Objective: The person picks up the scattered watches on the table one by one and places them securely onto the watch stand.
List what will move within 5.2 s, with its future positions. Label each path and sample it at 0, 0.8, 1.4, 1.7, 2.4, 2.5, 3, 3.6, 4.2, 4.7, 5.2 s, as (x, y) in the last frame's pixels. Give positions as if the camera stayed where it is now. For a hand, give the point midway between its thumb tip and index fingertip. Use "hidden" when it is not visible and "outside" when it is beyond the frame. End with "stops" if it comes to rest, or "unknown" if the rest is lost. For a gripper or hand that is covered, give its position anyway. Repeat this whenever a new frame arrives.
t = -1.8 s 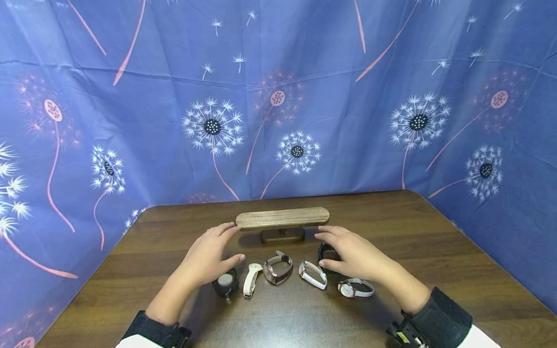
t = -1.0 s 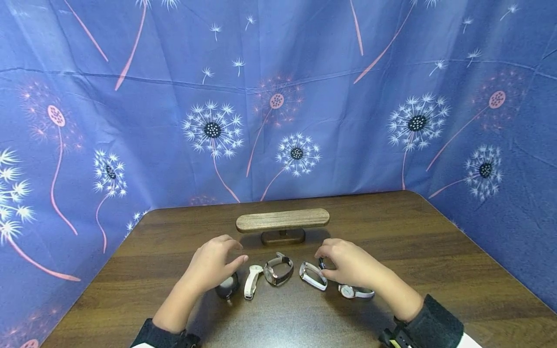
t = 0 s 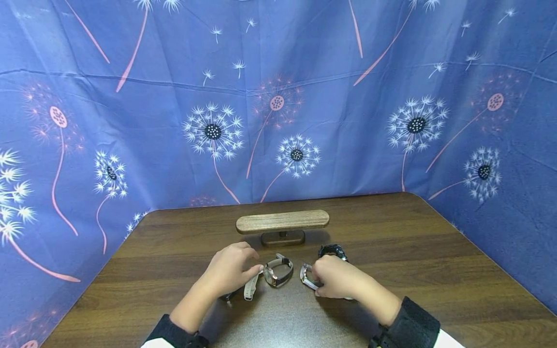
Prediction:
white-strap watch with round face: (307, 276) (305, 280) (297, 259) (294, 246) (289, 234) (288, 235) (283, 234) (283, 237) (282, 239) (274, 238) (256, 239)
left hand: (263, 266) (270, 267) (277, 254) (279, 249) (288, 240) (288, 239) (287, 239) (287, 241) (288, 241) (278, 241) (260, 241)
right hand: (327, 293) (324, 291) (314, 274) (309, 264) (301, 252) (300, 252) (295, 252) (295, 253) (293, 252) (294, 251) (313, 247)

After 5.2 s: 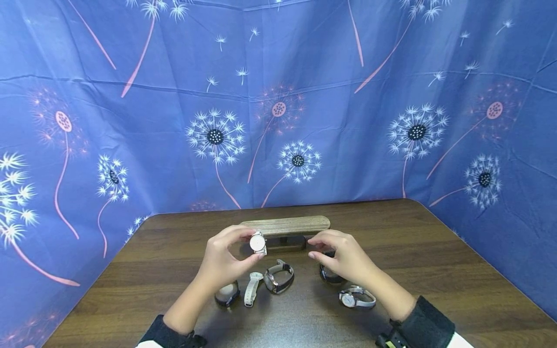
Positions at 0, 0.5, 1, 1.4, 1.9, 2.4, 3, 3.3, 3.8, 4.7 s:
white-strap watch with round face: (258, 243) (236, 241) (220, 239) (212, 233) (215, 229) (226, 227) (237, 227) (237, 229) (239, 230) (242, 230)
left hand: (262, 245) (240, 244) (223, 242) (214, 236) (217, 231) (229, 229) (241, 231) (242, 233) (244, 234) (246, 234)
right hand: (315, 252) (334, 242) (338, 235) (339, 227) (331, 224) (324, 227) stops

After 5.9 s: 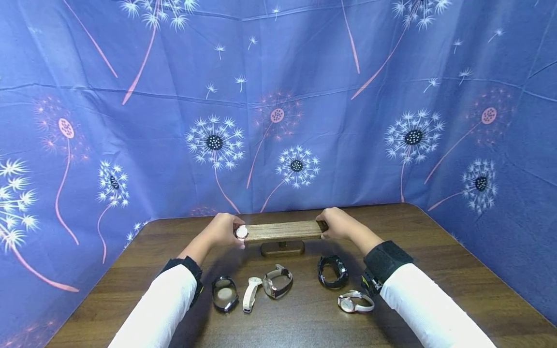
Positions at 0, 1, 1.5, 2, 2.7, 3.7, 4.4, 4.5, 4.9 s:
white-strap watch with round face: (242, 232) (242, 232) (251, 231) (259, 231) (274, 230) (278, 230) stops
left hand: (249, 238) (250, 239) (259, 236) (268, 236) (282, 234) stops

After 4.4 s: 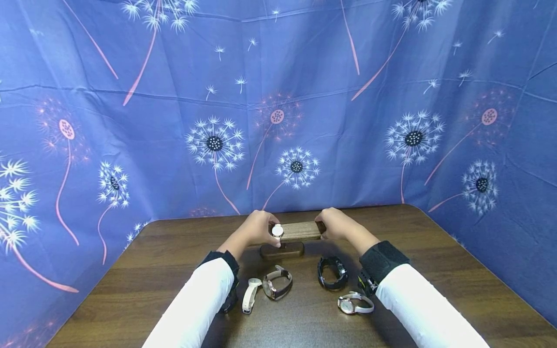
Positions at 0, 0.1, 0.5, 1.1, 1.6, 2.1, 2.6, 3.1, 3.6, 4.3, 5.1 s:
cream watch with angular face: (251, 294) (251, 294) (251, 294) (251, 294) (251, 294) (251, 294) (251, 294) (250, 292) (252, 290) (266, 260) (280, 241)
left hand: (285, 237) (285, 238) (285, 238) (278, 235) (267, 230) (262, 251) (256, 287) (251, 298) (250, 292) (264, 271) (283, 255)
right hand: (325, 232) (326, 232) (326, 232) (329, 231) (327, 237) (325, 255) (318, 277) (313, 285) (313, 288) (303, 277) (294, 227)

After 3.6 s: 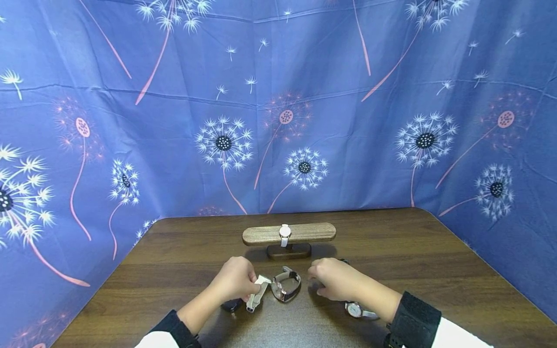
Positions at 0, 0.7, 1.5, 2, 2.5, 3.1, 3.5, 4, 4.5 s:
cream watch with angular face: (259, 290) (273, 261) (288, 242) (293, 239) (296, 241) (296, 243) (295, 244) (297, 239) (313, 234)
left hand: (258, 292) (272, 272) (291, 256) (298, 253) (296, 254) (295, 254) (293, 255) (298, 255) (281, 245)
right hand: (321, 290) (311, 278) (303, 228) (295, 235) (292, 240) (297, 244) (295, 247) (299, 241) (316, 236)

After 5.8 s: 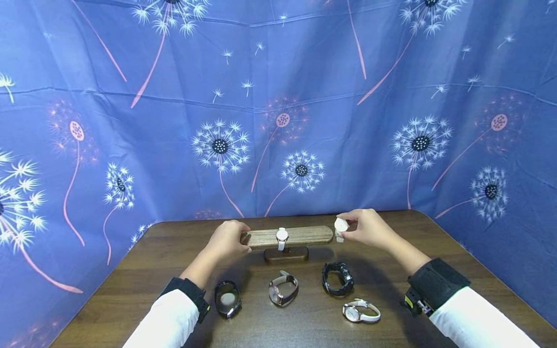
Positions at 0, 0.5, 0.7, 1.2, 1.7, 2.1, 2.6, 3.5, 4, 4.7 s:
cream watch with angular face: (340, 226) (334, 228) (333, 228) (329, 231) (326, 232) (326, 233) (326, 232) (319, 232) (315, 234) (307, 234)
right hand: (345, 228) (338, 231) (337, 230) (333, 234) (330, 234) (329, 234) (330, 236) (324, 236) (320, 237) (311, 237)

